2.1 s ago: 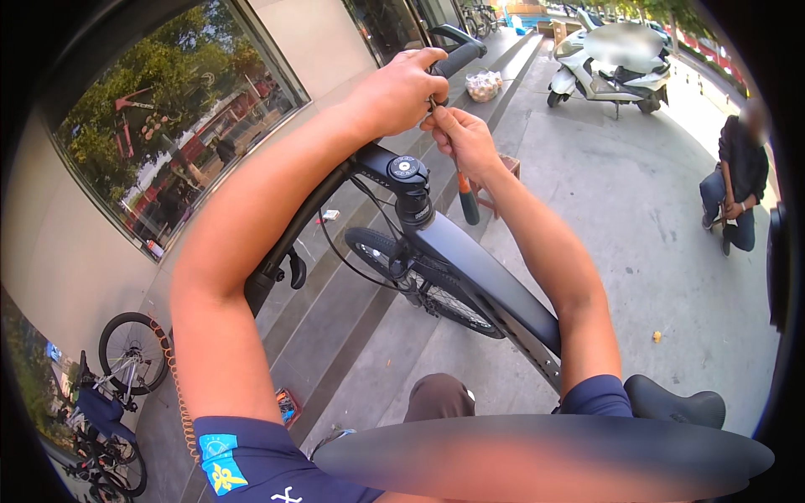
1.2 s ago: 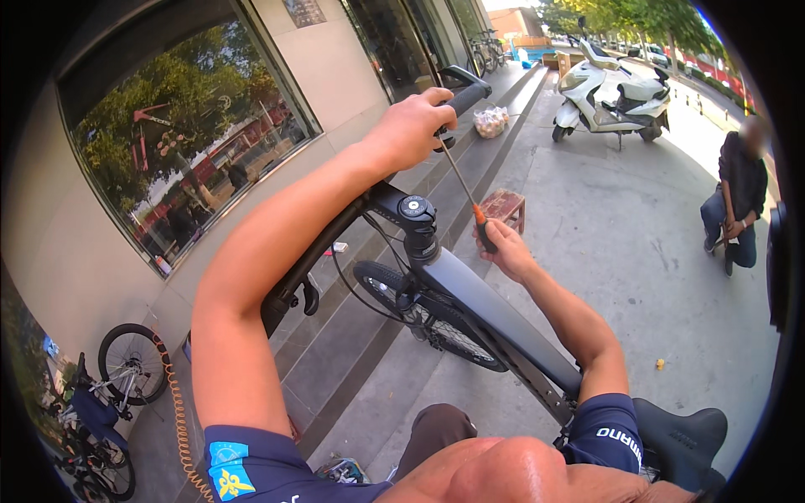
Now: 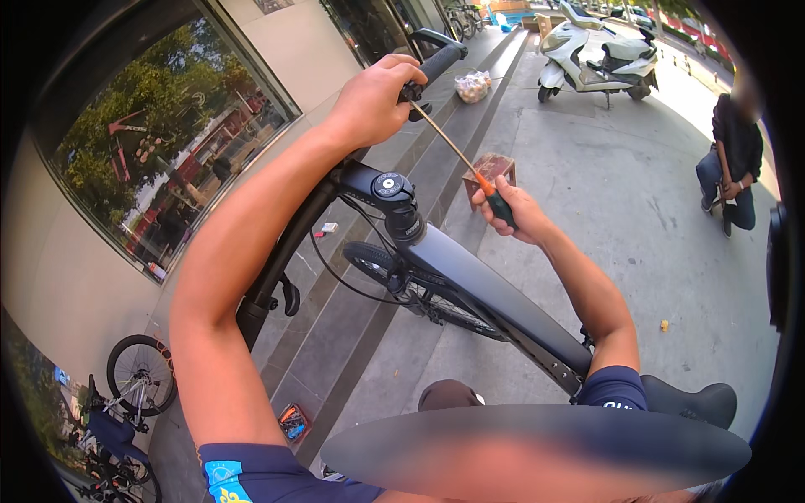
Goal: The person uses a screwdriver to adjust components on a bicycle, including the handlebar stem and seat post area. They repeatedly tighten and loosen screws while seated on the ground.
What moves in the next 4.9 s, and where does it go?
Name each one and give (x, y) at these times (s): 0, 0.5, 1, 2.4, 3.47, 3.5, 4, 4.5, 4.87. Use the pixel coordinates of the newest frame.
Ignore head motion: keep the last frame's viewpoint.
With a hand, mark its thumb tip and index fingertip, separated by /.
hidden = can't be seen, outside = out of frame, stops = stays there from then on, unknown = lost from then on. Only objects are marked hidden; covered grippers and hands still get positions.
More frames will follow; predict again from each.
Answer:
screwdriver with green and orange handle: (472, 169) (471, 170) (468, 170) (441, 85) (428, 91) (427, 92) (419, 106) (431, 106) (424, 113)
small black bicycle bell: (410, 91) (410, 90) (409, 90) (401, 85) (387, 87) (385, 88) (376, 96) stops
left hand: (402, 100)/(419, 79) (401, 100)/(420, 79) (399, 100)/(422, 77) (391, 98)/(416, 73) (383, 100)/(394, 70) (382, 103)/(392, 72) (369, 111)/(381, 87) stops
right hand: (495, 183)/(483, 198) (492, 184)/(479, 197) (486, 186)/(478, 199) (409, 104)/(416, 100) (403, 114)/(417, 112) (401, 117)/(415, 115) (389, 127)/(395, 123) (390, 118)/(392, 121) (389, 110)/(390, 125)

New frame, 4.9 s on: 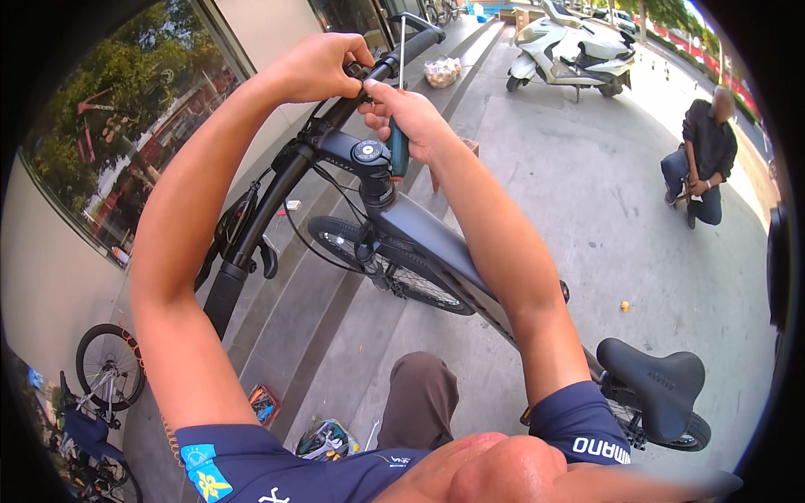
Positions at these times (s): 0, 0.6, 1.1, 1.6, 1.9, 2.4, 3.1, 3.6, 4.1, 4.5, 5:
screwdriver with green and orange handle: (401, 91) (396, 93) (483, 96) (672, 355) (595, 452) (586, 456) (579, 459) (576, 452) (571, 454) (563, 457) (550, 459)
small black bicycle bell: (356, 72) (355, 78) (431, 26) (665, 153) (558, 443) (561, 446) (563, 447) (557, 441) (549, 444) (541, 446) (524, 446)
left hand: (351, 83)/(360, 62) (344, 87)/(341, 64) (424, 27)/(417, 17) (670, 203)/(661, 150) (546, 467)/(568, 461) outside (499, 387)/(507, 343) (515, 388)/(521, 352) (515, 395)/(523, 369) (537, 445)/(552, 427) (519, 459)/(536, 440)
right hand: (368, 85)/(367, 100) (361, 104)/(367, 112) (462, 93)/(446, 103) (670, 313)/(656, 291) (581, 448)/(573, 427) (564, 457)/(562, 443) (574, 449)/(569, 444) (568, 444)/(564, 440) (560, 446)/(557, 443) (553, 447)/(552, 443) (531, 451)/(535, 446)

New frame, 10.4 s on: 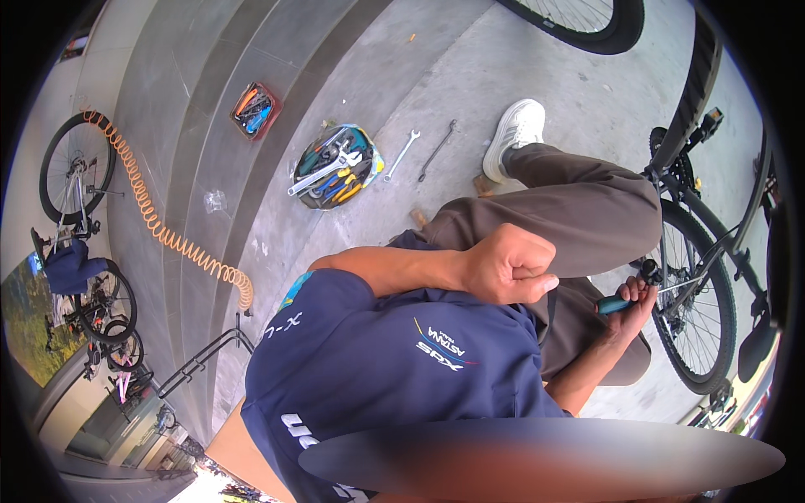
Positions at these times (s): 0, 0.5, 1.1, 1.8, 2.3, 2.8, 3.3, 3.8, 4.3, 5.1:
screwdriver with green and orange handle: (648, 294) (646, 286) (652, 287) (655, 306) (645, 303) (647, 299) (652, 301) (651, 303) (645, 303) (657, 323)
small black bicycle bell: (648, 269) (645, 265) (649, 262) (656, 278) (630, 289) (634, 295) (635, 298) (632, 298) (628, 293) (615, 240)
left hand: (544, 282)/(507, 269) (546, 265)/(504, 255) (553, 256)/(519, 245) (611, 316)/(630, 302) (625, 305)/(648, 294) (624, 305)/(646, 289) (624, 307)/(645, 291) (625, 304)/(645, 291) (622, 299)/(641, 292) (613, 254)/(638, 234)
right hand: (654, 282)/(643, 279) (654, 274)/(641, 277) (656, 273)/(644, 276) (655, 289)/(647, 282) (635, 291)/(633, 281) (635, 290)/(632, 284) (633, 293)/(633, 283) (632, 301)/(635, 282) (627, 298)/(628, 280) (650, 311)/(647, 295)

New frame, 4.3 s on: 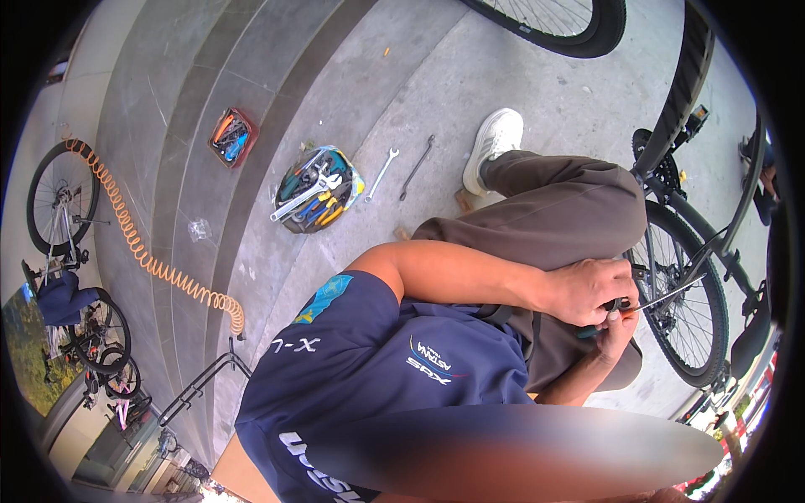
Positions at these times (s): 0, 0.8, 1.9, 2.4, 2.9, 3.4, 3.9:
screwdriver with green and orange handle: (633, 311) (645, 332) (606, 281) (613, 282) (620, 282) (629, 282) (675, 279)
small black bicycle bell: (615, 304) (600, 254) (658, 217) (642, 221) (643, 212) (679, 198) (678, 223)
left hand: (608, 312)/(628, 305) (598, 267)/(623, 247) (650, 219)/(666, 226) (632, 217)/(651, 221) (634, 212)/(653, 212) (673, 211)/(690, 199) (673, 232)/(698, 227)
right hand: (614, 308)/(615, 288) (637, 322)/(634, 306) (604, 283)/(603, 283) (587, 192)/(589, 196) (579, 207)/(584, 207) (617, 275)/(617, 274) (673, 251)/(669, 242)

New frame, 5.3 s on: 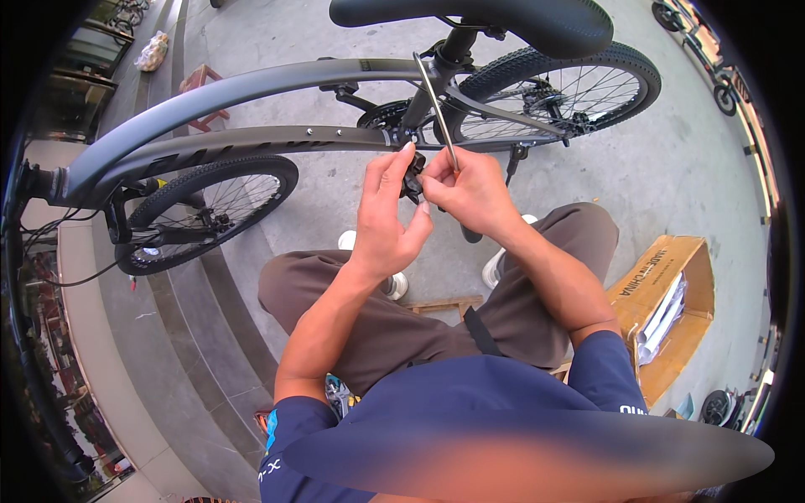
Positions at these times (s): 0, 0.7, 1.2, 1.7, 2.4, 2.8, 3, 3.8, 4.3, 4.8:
screwdriver with green and orange handle: (453, 161) (452, 160) (451, 169) (446, 181) (445, 148) (430, 129) (396, 115) hidden hidden hidden
small black bicycle bell: (413, 180) (401, 180) (404, 183) (392, 179) (395, 161) (375, 170) (349, 174) hidden hidden hidden
left hand: (418, 202)/(412, 149) (399, 190)/(397, 155) (392, 188)/(390, 164) (400, 205)/(392, 153) (409, 181)/(389, 143) (399, 185)/(368, 146) (368, 178)/(330, 147) (80, 75)/(92, 67) unknown
right hand: (423, 181)/(431, 180) (415, 183)/(427, 175) (412, 187)/(414, 181) (414, 181)/(411, 194) (394, 179)/(412, 155) (374, 157)/(396, 165) (334, 150)/(378, 163) (46, 116)/(92, 53) unknown

